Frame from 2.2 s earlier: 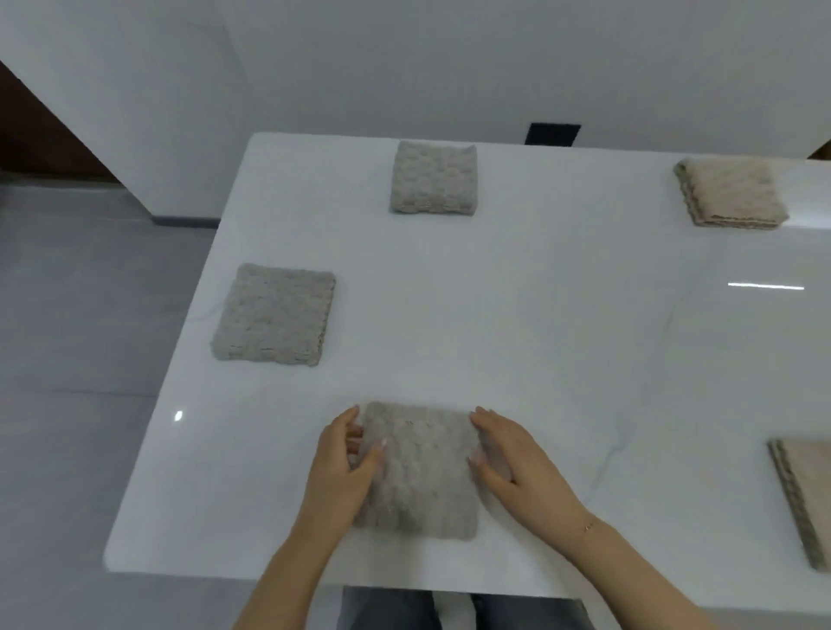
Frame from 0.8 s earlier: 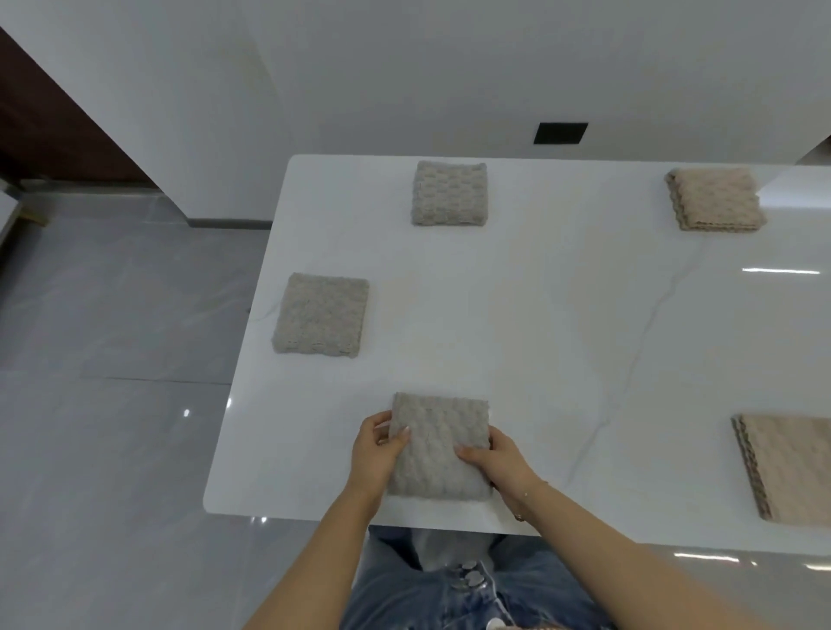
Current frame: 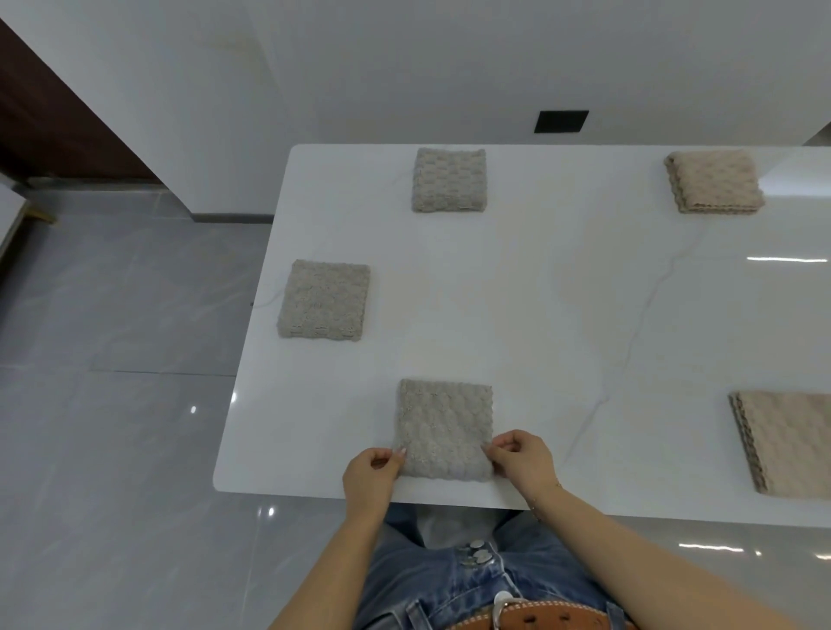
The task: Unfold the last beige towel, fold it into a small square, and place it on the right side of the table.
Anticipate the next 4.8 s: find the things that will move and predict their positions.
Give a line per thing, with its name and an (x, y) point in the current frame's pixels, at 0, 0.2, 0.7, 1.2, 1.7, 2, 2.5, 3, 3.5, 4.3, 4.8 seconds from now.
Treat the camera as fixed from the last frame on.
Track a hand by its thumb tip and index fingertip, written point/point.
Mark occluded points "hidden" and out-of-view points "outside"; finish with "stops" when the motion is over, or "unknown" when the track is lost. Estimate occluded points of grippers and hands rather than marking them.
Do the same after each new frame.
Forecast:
gray folded towel: (325, 300) (325, 300) (325, 300) (325, 300) (325, 300) (325, 300) (325, 300) (325, 300) (325, 300) (313, 275) (301, 259)
left hand: (403, 449)/(400, 459) (404, 447)/(400, 460) (408, 443)/(405, 452) (388, 427)/(371, 404) (330, 435)/(326, 389) (291, 413)/(285, 369) (199, 364)/(217, 328) (215, 319)/(239, 280) (308, 264)/(332, 258) (307, 256)/(311, 259) (334, 227)/(348, 236)
right hand: (482, 448)/(490, 450) (484, 446)/(490, 450) (487, 442)/(493, 445) (483, 438)/(499, 405) (390, 448)/(415, 395) (355, 418)/(384, 372) (250, 394)/(299, 367) (246, 373)/(301, 361) (306, 315)/(346, 320) (294, 280)/(353, 297) (317, 267)/(329, 276)

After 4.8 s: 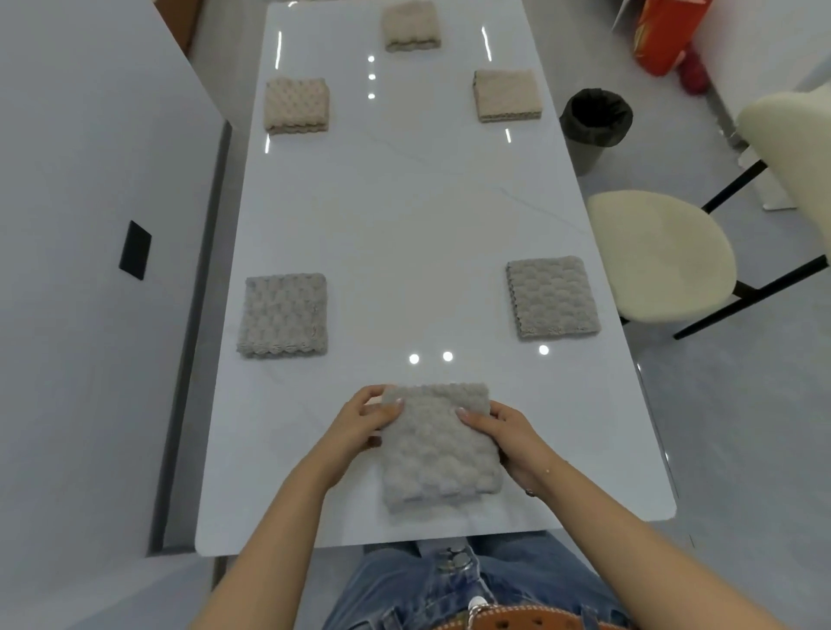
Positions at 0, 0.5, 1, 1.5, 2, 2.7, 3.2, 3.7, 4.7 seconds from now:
left hand: (406, 399)/(403, 391) (394, 441)/(387, 429) (395, 473)/(386, 466) (391, 461)/(378, 456) (385, 442)/(385, 454) (395, 484)/(382, 486) (391, 483)/(385, 494) (381, 469)/(367, 454) (258, 436)/(255, 386)
right hand: (456, 413)/(452, 409) (450, 427)/(457, 418) (467, 451)/(478, 438) (465, 445)/(474, 435) (473, 452)/(477, 462) (472, 468)/(478, 463) (465, 472)/(473, 467) (474, 462)/(480, 441) (324, 463)/(358, 410)

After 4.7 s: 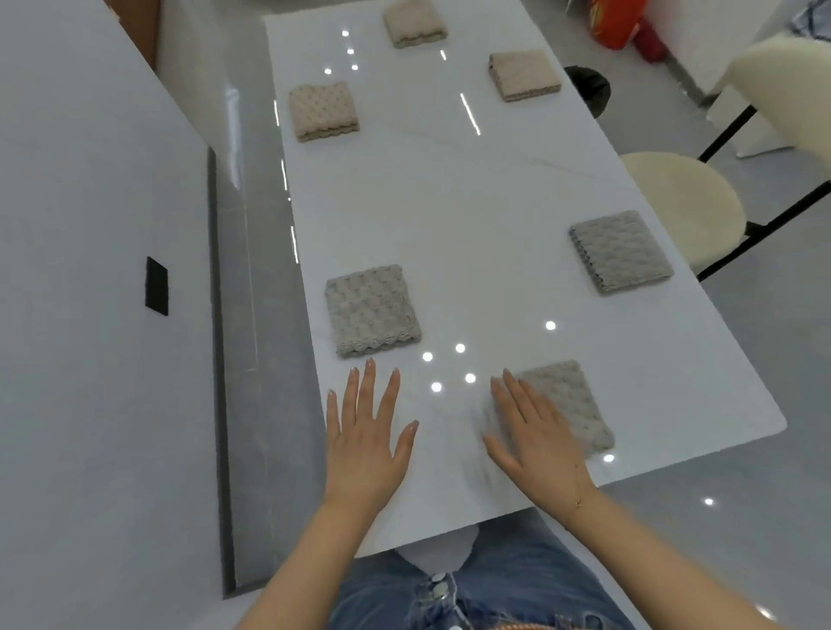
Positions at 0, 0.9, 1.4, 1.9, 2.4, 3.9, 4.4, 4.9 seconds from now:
left hand: (409, 420)/(390, 373) (350, 369)/(356, 326) (331, 303)/(370, 282) (381, 295)/(414, 279) (398, 322)/(402, 316) (372, 272)/(369, 270) (393, 264)/(386, 270) (389, 265)/(402, 252)
right hand: (485, 431)/(497, 378) (398, 418)/(439, 383) (341, 350)/(397, 360) (367, 342)/(417, 356) (362, 337)/(395, 356) (383, 323)/(389, 334) (399, 317)/(411, 328) (409, 326)/(416, 334)

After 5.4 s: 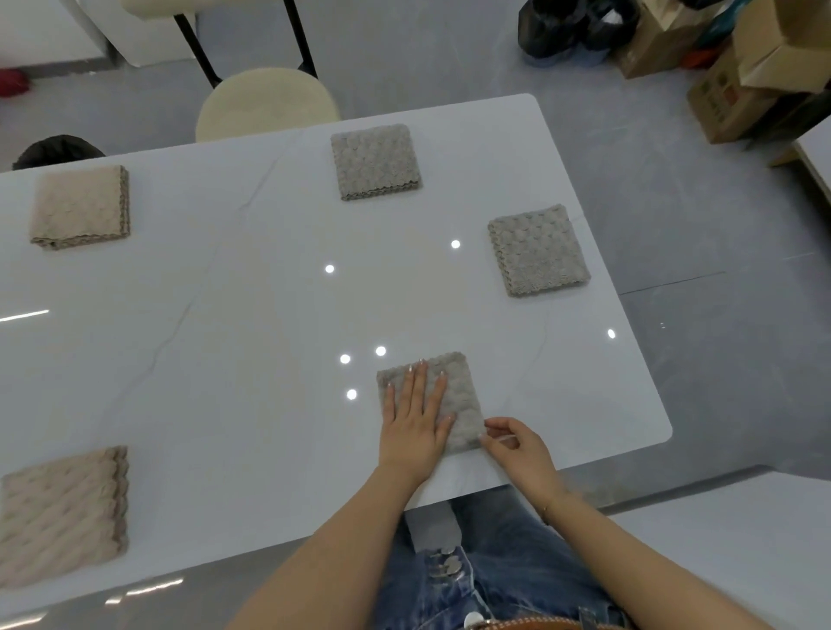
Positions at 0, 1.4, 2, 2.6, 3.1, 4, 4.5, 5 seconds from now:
left hand: (444, 408)/(431, 378) (391, 432)/(388, 426) (392, 437)/(391, 430) (386, 441)/(365, 406) (287, 486)/(261, 440) (42, 533)/(33, 490) outside outside
right hand: (480, 435)/(482, 422) (468, 420)/(472, 412) (470, 420)/(475, 409) (464, 422)/(461, 363) (365, 462)/(369, 395) (110, 501)/(143, 439) (49, 503)/(91, 490) (36, 502)/(68, 496)

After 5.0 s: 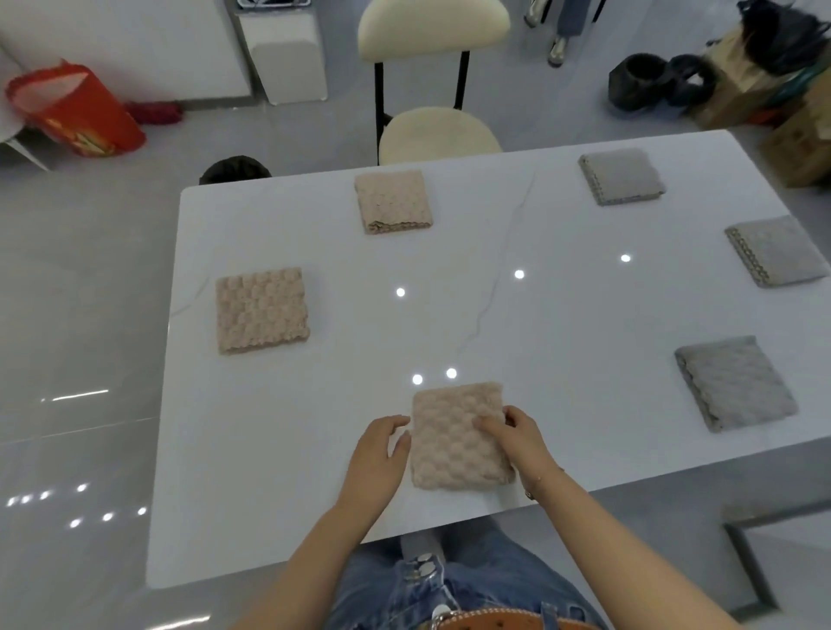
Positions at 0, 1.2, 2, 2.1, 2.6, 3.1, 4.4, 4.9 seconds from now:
beige folded towel: (461, 435) (472, 397) (457, 442) (456, 444) (446, 439) (446, 439) (440, 437) (440, 437)
left hand: (406, 431)/(409, 415) (454, 386)/(462, 375) (420, 427)/(415, 434) (417, 429)/(414, 439) (409, 422)/(403, 431) (413, 468)/(402, 472) (404, 465)/(390, 453) (431, 455)/(415, 412)
right hand: (475, 420)/(481, 422) (497, 377)/(480, 369) (480, 410)/(481, 414) (477, 409)/(481, 417) (478, 413)/(484, 411) (487, 454)/(493, 442) (490, 452)/(496, 426) (461, 449)/(466, 394)

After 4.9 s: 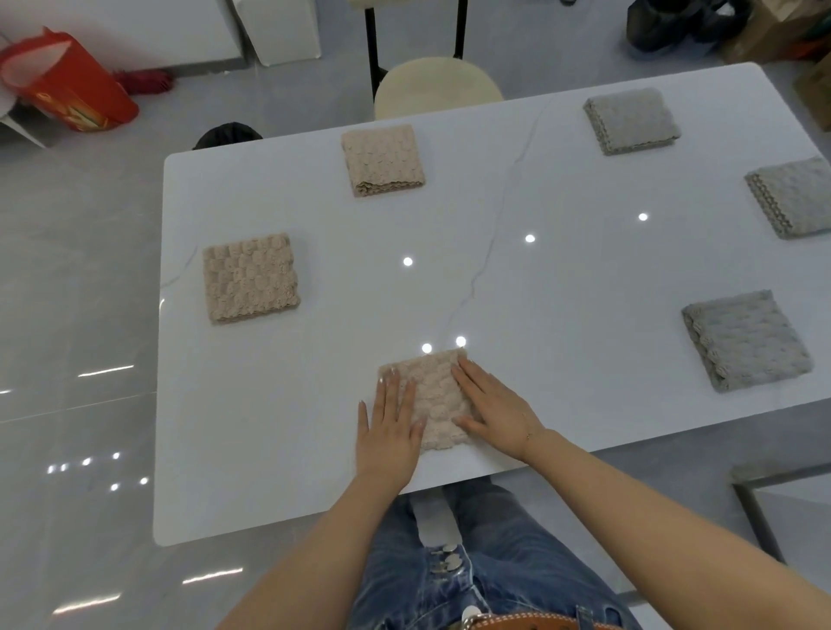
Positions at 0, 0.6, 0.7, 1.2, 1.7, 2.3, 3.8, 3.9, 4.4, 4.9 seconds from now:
beige folded towel: (251, 278) (251, 278) (251, 278) (251, 278) (251, 278) (251, 278) (245, 283) (241, 284) (246, 282) (225, 282)
left hand: (418, 419)/(405, 377) (386, 430)/(360, 386) (366, 437)/(340, 391) (216, 470)/(201, 414) (158, 405)/(151, 352) (50, 325)/(75, 277) (261, 282)/(285, 283) (262, 282)/(278, 283) (270, 277)/(294, 276) (227, 269)/(237, 253)
right hand: (452, 413)/(457, 359) (441, 410)/(446, 355) (421, 413)/(426, 358) (282, 459)/(313, 396) (220, 413)/(255, 362) (93, 365)/(145, 335) (186, 284)/(251, 312) (176, 293)/(244, 324) (210, 315)/(245, 331) (212, 297)/(252, 331)

